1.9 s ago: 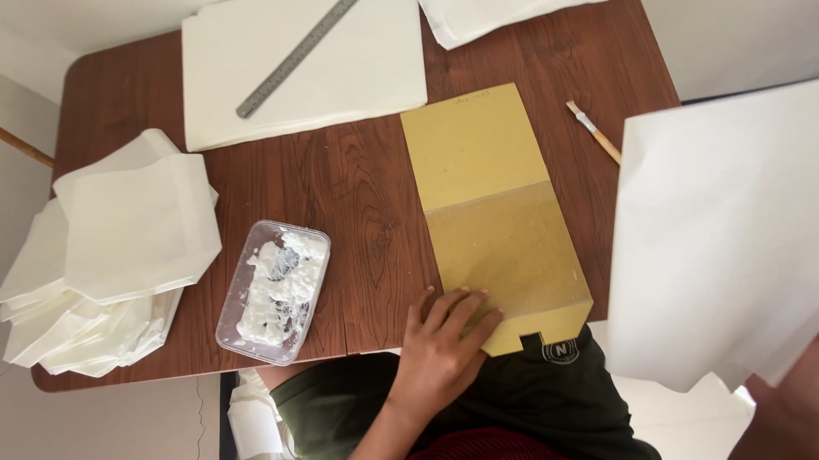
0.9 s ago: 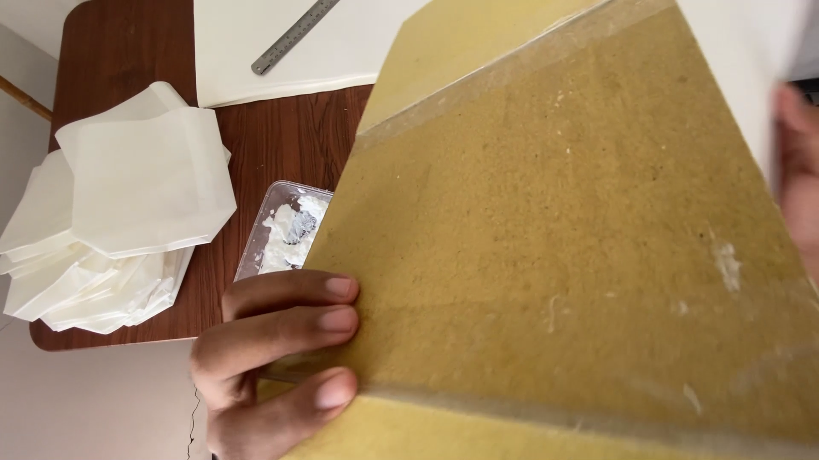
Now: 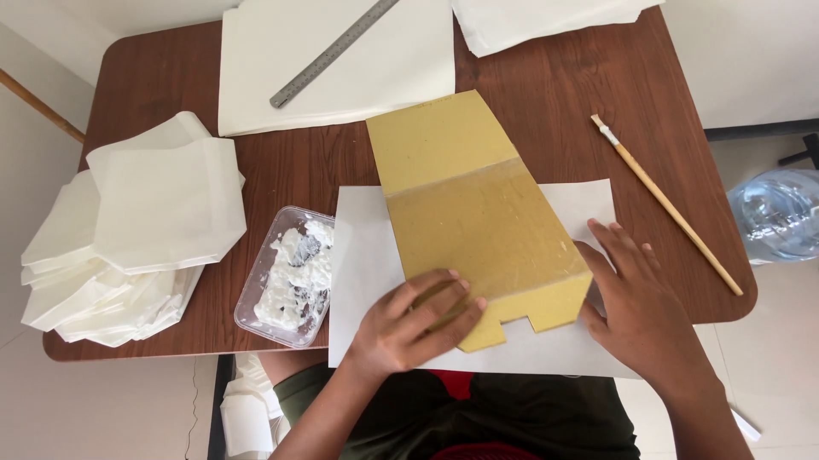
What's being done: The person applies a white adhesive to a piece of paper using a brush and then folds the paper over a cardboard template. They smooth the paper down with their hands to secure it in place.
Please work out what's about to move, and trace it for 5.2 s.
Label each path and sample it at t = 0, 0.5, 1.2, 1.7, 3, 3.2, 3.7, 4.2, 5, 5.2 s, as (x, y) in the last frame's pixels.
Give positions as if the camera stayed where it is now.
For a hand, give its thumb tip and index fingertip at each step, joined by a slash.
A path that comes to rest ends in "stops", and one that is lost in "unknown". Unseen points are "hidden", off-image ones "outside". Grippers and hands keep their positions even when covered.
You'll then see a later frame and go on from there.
yellow cardboard template: (473, 220) (520, 202) (529, 191) (522, 186) (559, 191) (555, 182) (507, 187) (510, 181) (509, 195) (511, 206)
white paper sheet: (390, 287) (431, 244) (452, 269) (446, 263) (482, 274) (470, 280) (448, 277) (449, 277) (448, 270) (446, 269)
left hand: (472, 305)/(480, 304) (463, 293)/(489, 280) (431, 257)/(415, 208) (396, 249)/(406, 211) (418, 267)/(406, 219) (418, 267)/(407, 219) (416, 269)/(401, 222) (407, 267)/(402, 227) (415, 258)/(401, 217) (417, 258)/(403, 216)
right hand: (587, 301)/(572, 246) (612, 252)/(603, 232) (570, 313)/(574, 251) (579, 312)/(563, 261) (669, 294)/(646, 271) (650, 331)/(632, 281) (587, 286)/(556, 271) (550, 283)/(557, 244) (547, 313)/(554, 287) (546, 321)/(559, 301)

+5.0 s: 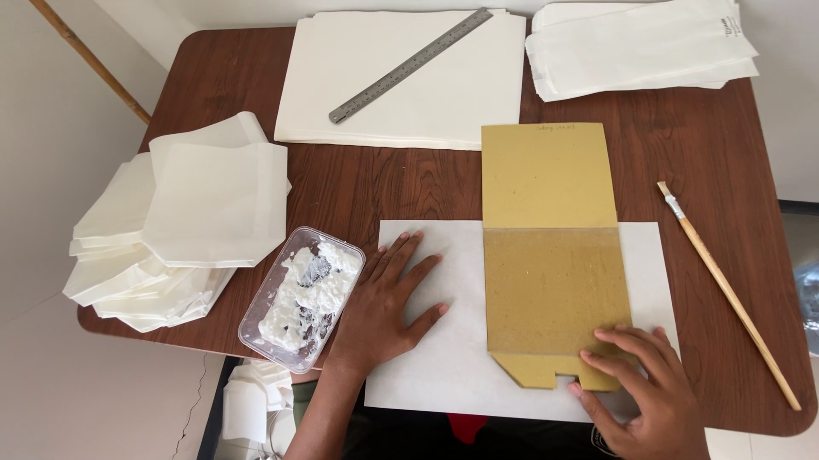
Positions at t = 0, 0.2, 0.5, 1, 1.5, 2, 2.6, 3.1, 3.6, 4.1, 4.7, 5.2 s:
yellow cardboard template: (554, 253) (554, 265) (553, 262) (554, 272) (555, 284) (556, 283) (558, 275) (559, 270) (558, 257) stops
clear plastic tub of white glue: (302, 299) (302, 299) (302, 299) (303, 301) (311, 208) (311, 208) (311, 208) (311, 208) (311, 208) (311, 208) (306, 214) (300, 248)
left hand: (445, 303)/(439, 258) (447, 302)/(441, 257) (446, 303)/(442, 257) (442, 295)/(444, 255) (463, 151)/(520, 126) (482, 149)/(504, 124) (483, 249)/(497, 209) (439, 338)/(432, 273) (436, 330)/(430, 269) (388, 298)/(373, 286) (351, 252)/(267, 222) (437, 369)/(424, 308)
right hand: (574, 387)/(587, 362) (572, 396)/(590, 378) (567, 395)/(579, 359) (580, 396)/(582, 377) (574, 394)/(593, 395) (575, 395)/(594, 396) (580, 392)/(593, 389) (587, 389)/(589, 383) (578, 377)/(580, 372) (580, 373)/(580, 371) stops

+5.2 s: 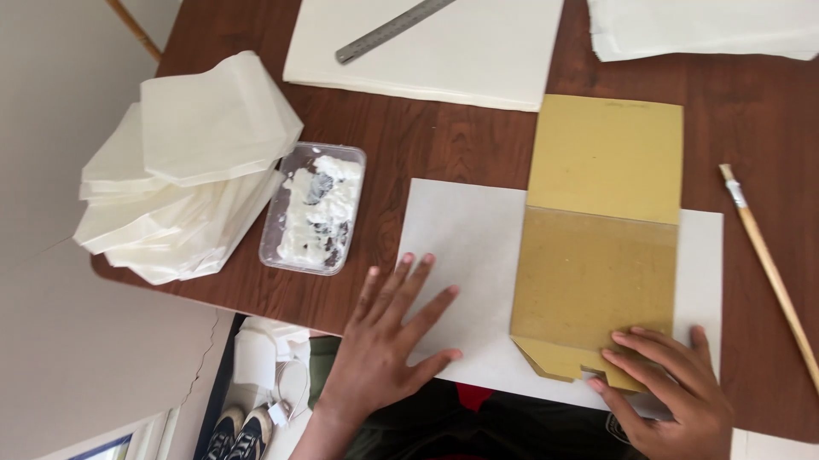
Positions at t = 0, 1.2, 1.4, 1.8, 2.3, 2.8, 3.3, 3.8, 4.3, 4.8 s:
yellow cardboard template: (599, 239) (599, 232) (599, 230) (601, 229) (600, 230) (600, 229) (598, 231) (596, 227) (611, 200) (612, 183)
white paper sheet: (502, 287) (499, 291) (499, 291) (499, 288) (501, 289) (501, 289) (498, 290) (486, 289) (600, 310) (596, 309)
left hand: (455, 348)/(446, 284) (473, 358)/(469, 280) (473, 357)/(469, 281) (473, 357)/(469, 280) (472, 355)/(469, 281) (473, 357)/(469, 283) (367, 383)/(385, 385) (467, 387)/(454, 358) (636, 445)/(618, 398) (577, 313)/(604, 276)
right hand: (593, 374)/(608, 356) (599, 369)/(607, 345) (597, 366)/(606, 343) (596, 366)/(608, 344) (602, 371)/(605, 350) (601, 375)/(604, 349) (600, 385)/(604, 353) (600, 388)/(600, 349) (650, 391)/(664, 327) (653, 391)/(636, 354)

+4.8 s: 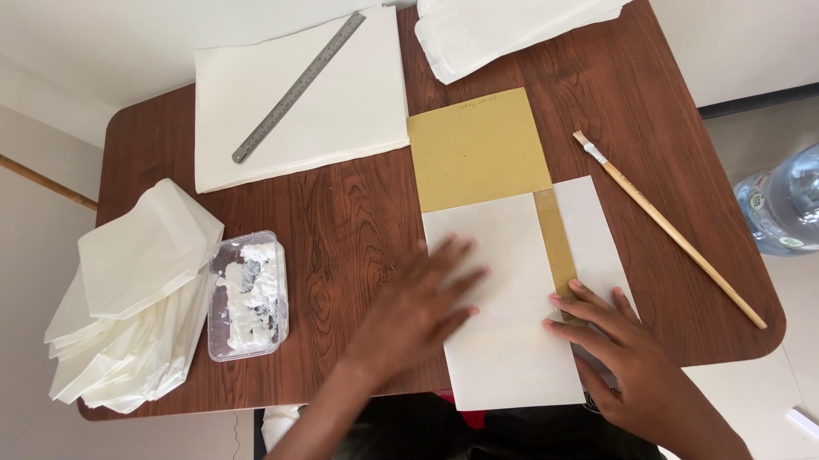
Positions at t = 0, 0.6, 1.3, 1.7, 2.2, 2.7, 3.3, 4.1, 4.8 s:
white paper sheet: (509, 298) (510, 298) (515, 283) (515, 289) (521, 284) (521, 292) (520, 296) (509, 294) (509, 286)
left hand: (476, 312)/(486, 270) (478, 319)/(464, 235) (482, 296)/(466, 220) (479, 292)/(466, 219) (484, 295)/(470, 217) (514, 313)/(520, 218) (518, 312)/(522, 217) (517, 276)/(520, 220) (543, 301)/(521, 199)
right hand: (578, 357)/(547, 329) (580, 351)/(546, 312) (509, 354)/(507, 308) (452, 426)/(423, 350) (529, 382)/(498, 345) (573, 314)/(565, 274) (599, 346)/(613, 273) (598, 376)/(554, 326) (600, 376)/(567, 336)

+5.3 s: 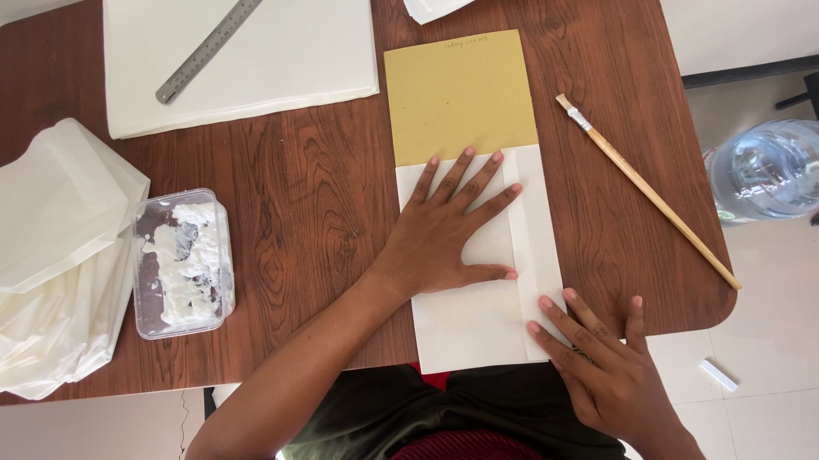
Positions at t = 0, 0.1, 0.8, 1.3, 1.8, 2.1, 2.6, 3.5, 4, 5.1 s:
left hand: (517, 277)/(520, 184) (517, 277)/(519, 184) (517, 271)/(522, 186) (531, 243)/(532, 157) (519, 201)/(511, 142) (486, 199)/(488, 156) (495, 203)/(488, 155) (498, 205)/(496, 148) (494, 201)/(507, 161) (515, 199)/(506, 156)
right hand: (564, 352)/(532, 326) (569, 353)/(534, 332) (536, 257)/(538, 191) (527, 275)/(520, 205) (516, 345)/(538, 252) (596, 304)/(592, 288) (590, 302)/(589, 308) (575, 333)/(549, 319) (550, 347)/(528, 328) (498, 328)/(517, 235)

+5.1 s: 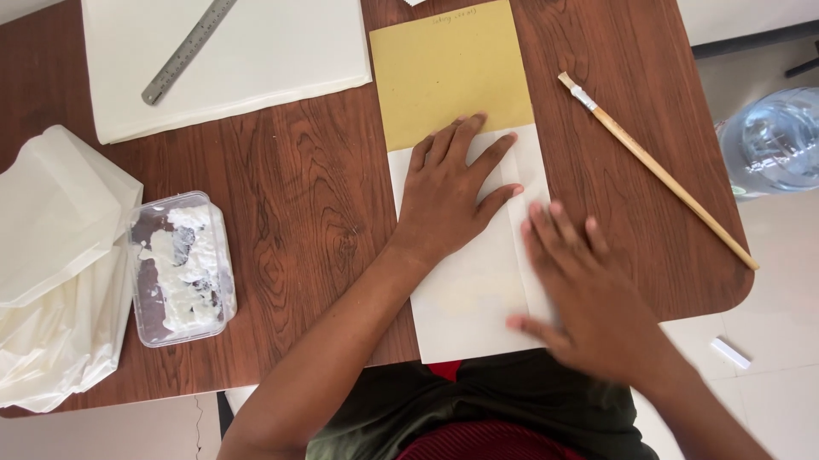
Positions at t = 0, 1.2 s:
white paper sheet: (476, 243) (478, 263)
right hand: (506, 319)/(522, 223) (528, 394)/(553, 324)

